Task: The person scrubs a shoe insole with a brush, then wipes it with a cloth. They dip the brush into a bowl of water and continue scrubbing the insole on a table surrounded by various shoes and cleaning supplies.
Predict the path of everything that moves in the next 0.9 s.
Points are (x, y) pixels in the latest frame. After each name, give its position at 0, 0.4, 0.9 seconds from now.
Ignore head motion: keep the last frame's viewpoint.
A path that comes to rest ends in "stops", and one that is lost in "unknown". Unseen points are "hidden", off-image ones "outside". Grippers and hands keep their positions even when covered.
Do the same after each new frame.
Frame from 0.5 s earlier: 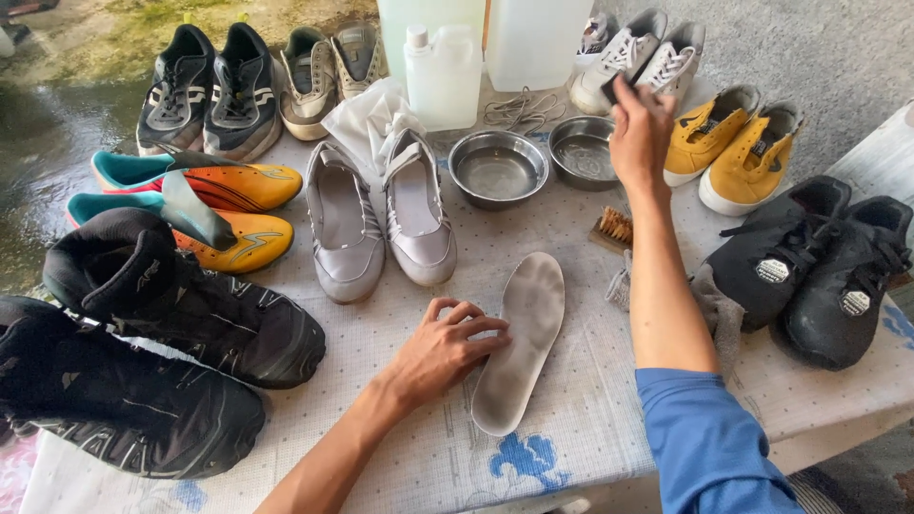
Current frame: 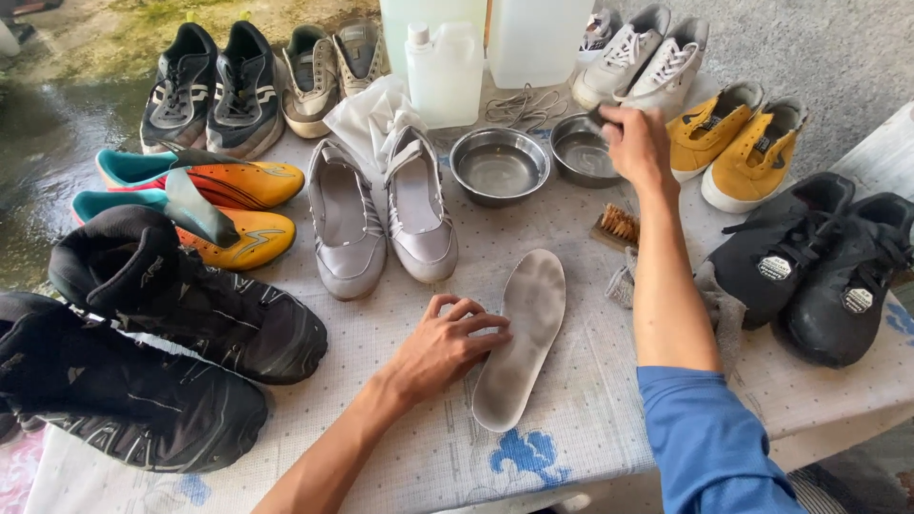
small black scrub brush: (600, 117) (617, 95) (605, 118)

